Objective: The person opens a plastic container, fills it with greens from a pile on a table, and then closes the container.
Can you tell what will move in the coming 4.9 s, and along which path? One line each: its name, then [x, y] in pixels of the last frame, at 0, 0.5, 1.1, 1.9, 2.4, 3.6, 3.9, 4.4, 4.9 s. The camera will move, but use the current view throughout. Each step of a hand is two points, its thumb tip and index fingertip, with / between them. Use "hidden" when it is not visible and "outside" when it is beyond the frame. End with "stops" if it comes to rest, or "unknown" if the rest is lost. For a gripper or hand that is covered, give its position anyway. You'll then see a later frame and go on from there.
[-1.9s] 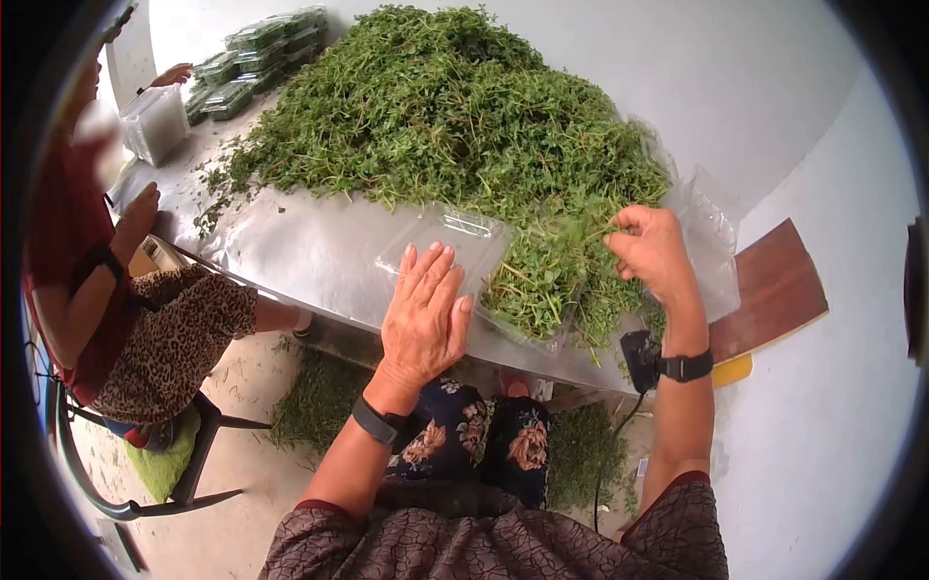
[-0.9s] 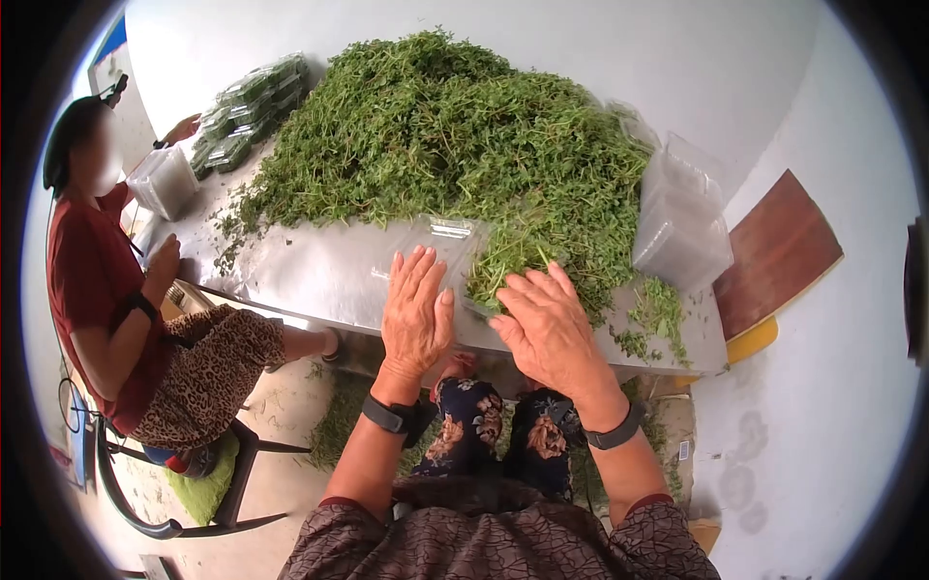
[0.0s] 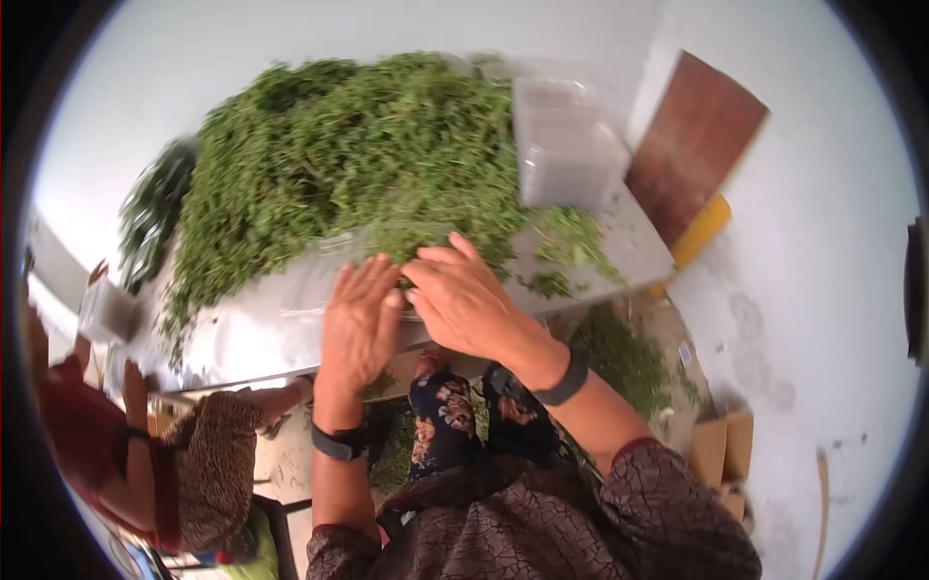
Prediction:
clear plastic clamshell container: [370, 275] [365, 278] [352, 278] [341, 277] [348, 274] [354, 287] [344, 288] [360, 280] [348, 298]
left hand: [397, 291]/[395, 264] [401, 292]/[393, 270] [402, 293]/[394, 270] [402, 293]/[393, 270] [404, 298]/[394, 275] [376, 295]/[367, 253] [340, 330]/[331, 289] [308, 333]/[307, 304] [323, 369]/[312, 348]
right hand: [418, 291]/[417, 277] [709, 275]/[700, 238] [409, 265]/[409, 234] [360, 252]/[355, 234] [377, 259]/[379, 249] [434, 211]/[430, 199] [449, 265]/[444, 240] [433, 330]/[415, 294] [452, 296]/[437, 269]

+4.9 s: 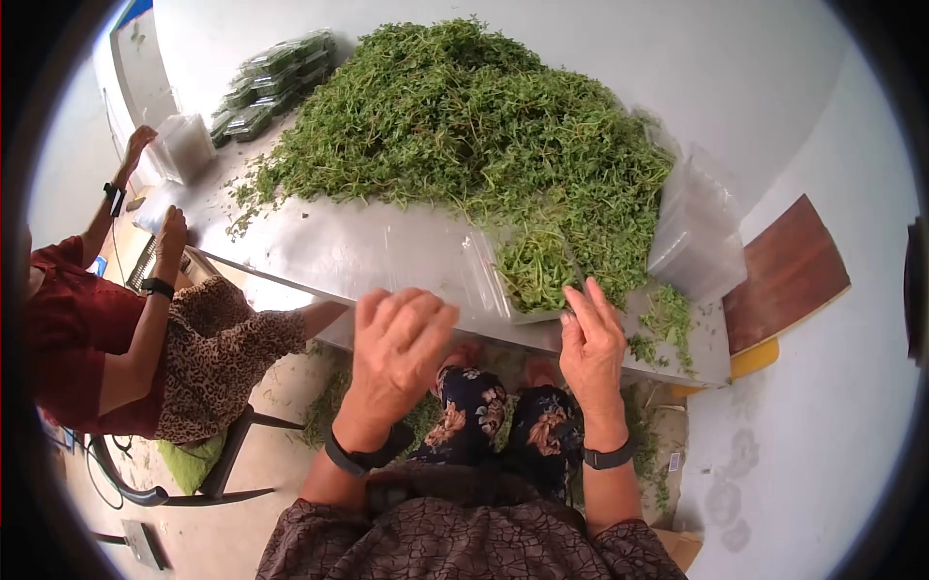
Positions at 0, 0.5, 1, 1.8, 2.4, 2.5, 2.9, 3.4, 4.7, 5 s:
clear plastic clamshell container: [491, 275] [493, 297] [490, 308] [498, 311] [509, 314] [510, 315] [514, 305] [520, 306] [532, 319] [541, 302]
left hand: [439, 329]/[448, 306] [486, 388]/[510, 376] [504, 417]/[527, 403] [522, 430]/[541, 416] [546, 439]/[557, 422] [548, 444]/[562, 423] [556, 432]/[578, 410] [576, 438]/[591, 417] [494, 291]/[509, 290] [467, 291]/[505, 290]
right hand: [569, 319]/[570, 291] [584, 312]/[585, 278] [510, 287]/[509, 264] [515, 296]/[517, 275] [512, 276]/[507, 269] [509, 278]/[499, 270] [547, 295]/[533, 265] [549, 385]/[547, 356] [561, 392]/[567, 366] [573, 368]/[574, 347]

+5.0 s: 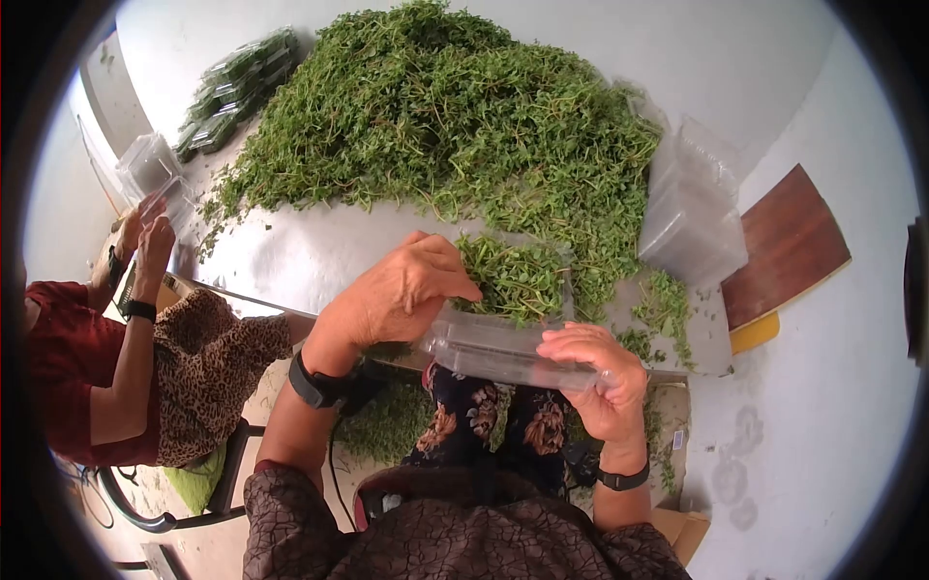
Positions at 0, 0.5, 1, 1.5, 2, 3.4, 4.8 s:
clear plastic clamshell container: [515, 307] [515, 271] [509, 273] [511, 273] [511, 277] stops
left hand: [434, 298]/[476, 295] [431, 288]/[454, 267] [444, 232]/[465, 227] [456, 233]/[469, 236] [451, 237]/[456, 224] [449, 240]/[458, 225] unknown
right hand: [553, 383]/[554, 356] [574, 299]/[568, 299] [569, 291]/[562, 277] [571, 282]/[568, 271] [581, 279]/[573, 274] [584, 293]/[587, 276] [578, 285]/[572, 278]

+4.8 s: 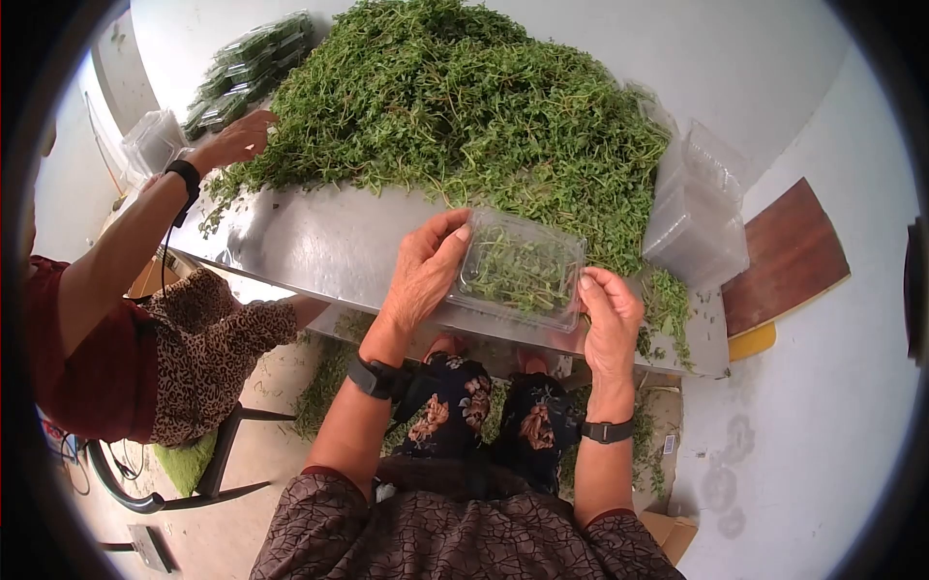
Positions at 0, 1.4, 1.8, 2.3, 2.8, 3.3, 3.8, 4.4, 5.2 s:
clear plastic clamshell container: [521, 271] [519, 270] [518, 283] [506, 315] [493, 301] [466, 278] [439, 254] stops
small bunch of greens: hidden hidden hidden hidden hidden hidden hidden [546, 200] [509, 250]
right hand: [584, 278]/[578, 271] [586, 274]/[582, 261] [583, 272]/[581, 259] [575, 272]/[579, 257] [576, 287]/[568, 273] [570, 289]/[561, 280] [577, 230]/[575, 199] [568, 210]/[554, 201] [530, 253]/[520, 228]

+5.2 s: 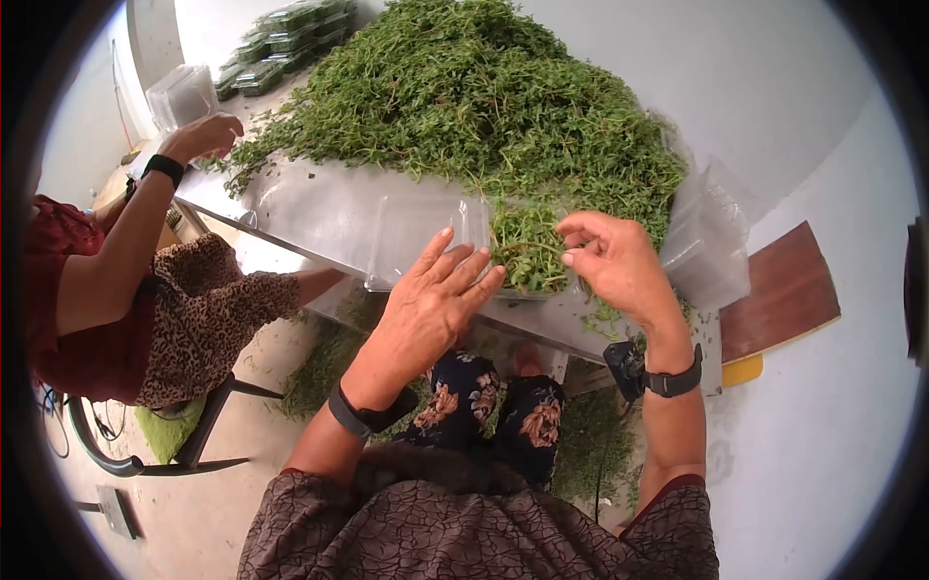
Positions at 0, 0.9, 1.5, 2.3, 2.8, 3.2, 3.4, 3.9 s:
clear plastic clamshell container: [479, 246] [484, 244] [487, 248] [484, 252] [528, 255] [558, 234] [562, 224] [553, 236]
small bunch of greens: [549, 249] [516, 266] hidden hidden hidden hidden hidden hidden
left hand: [475, 314]/[499, 265] [465, 307]/[503, 269] [438, 292]/[479, 254] [395, 301]/[420, 284] [498, 328]/[555, 285] [546, 267]/[616, 233] [571, 261]/[615, 225] [518, 212]/[494, 164]
right hand: [569, 254]/[561, 231] [532, 274]/[527, 254] [558, 288]/[546, 262] [508, 309]/[512, 280] [546, 329]/[557, 291] [564, 319]/[591, 280] [563, 303]/[588, 272] [588, 265]/[597, 257]

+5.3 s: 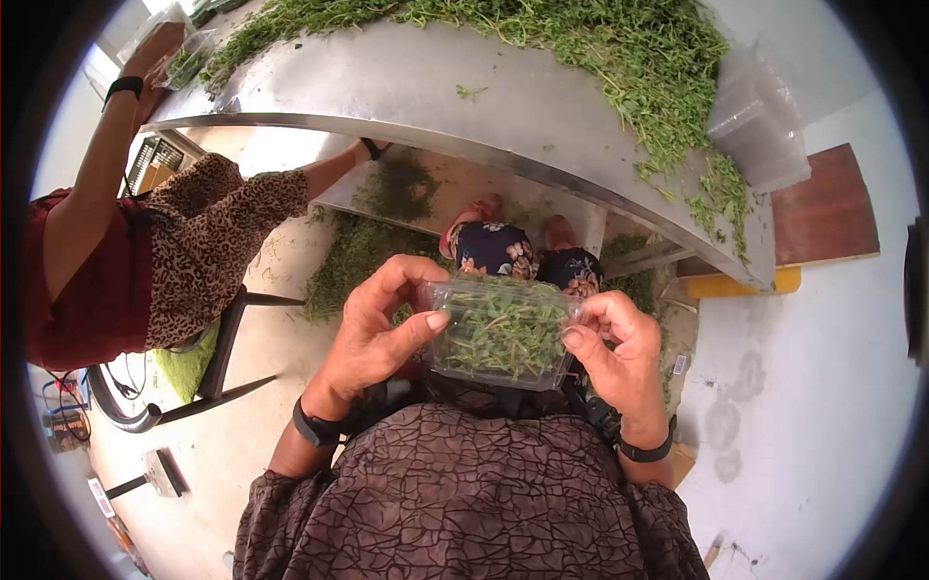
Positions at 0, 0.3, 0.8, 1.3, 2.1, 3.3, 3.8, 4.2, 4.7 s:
clear plastic clamshell container: [496, 333] [497, 346] [507, 348] [521, 349] [525, 346] [525, 349] [522, 341] [542, 289] [568, 156]
left hand: [447, 319]/[445, 284] [446, 335]/[446, 297] [454, 344]/[450, 321] [452, 344]/[450, 326] [444, 340]/[456, 322] [433, 345]/[452, 328] [440, 331]/[455, 316] [453, 263]/[461, 209] [530, 217]/[472, 104]
right hand: [562, 330]/[579, 324] [565, 354]/[582, 346] [584, 365]/[602, 354] [586, 380]/[602, 361] [597, 371]/[606, 360] [600, 371]/[604, 365] [598, 360]/[603, 358] [642, 313]/[645, 311] [643, 247]/[638, 244]

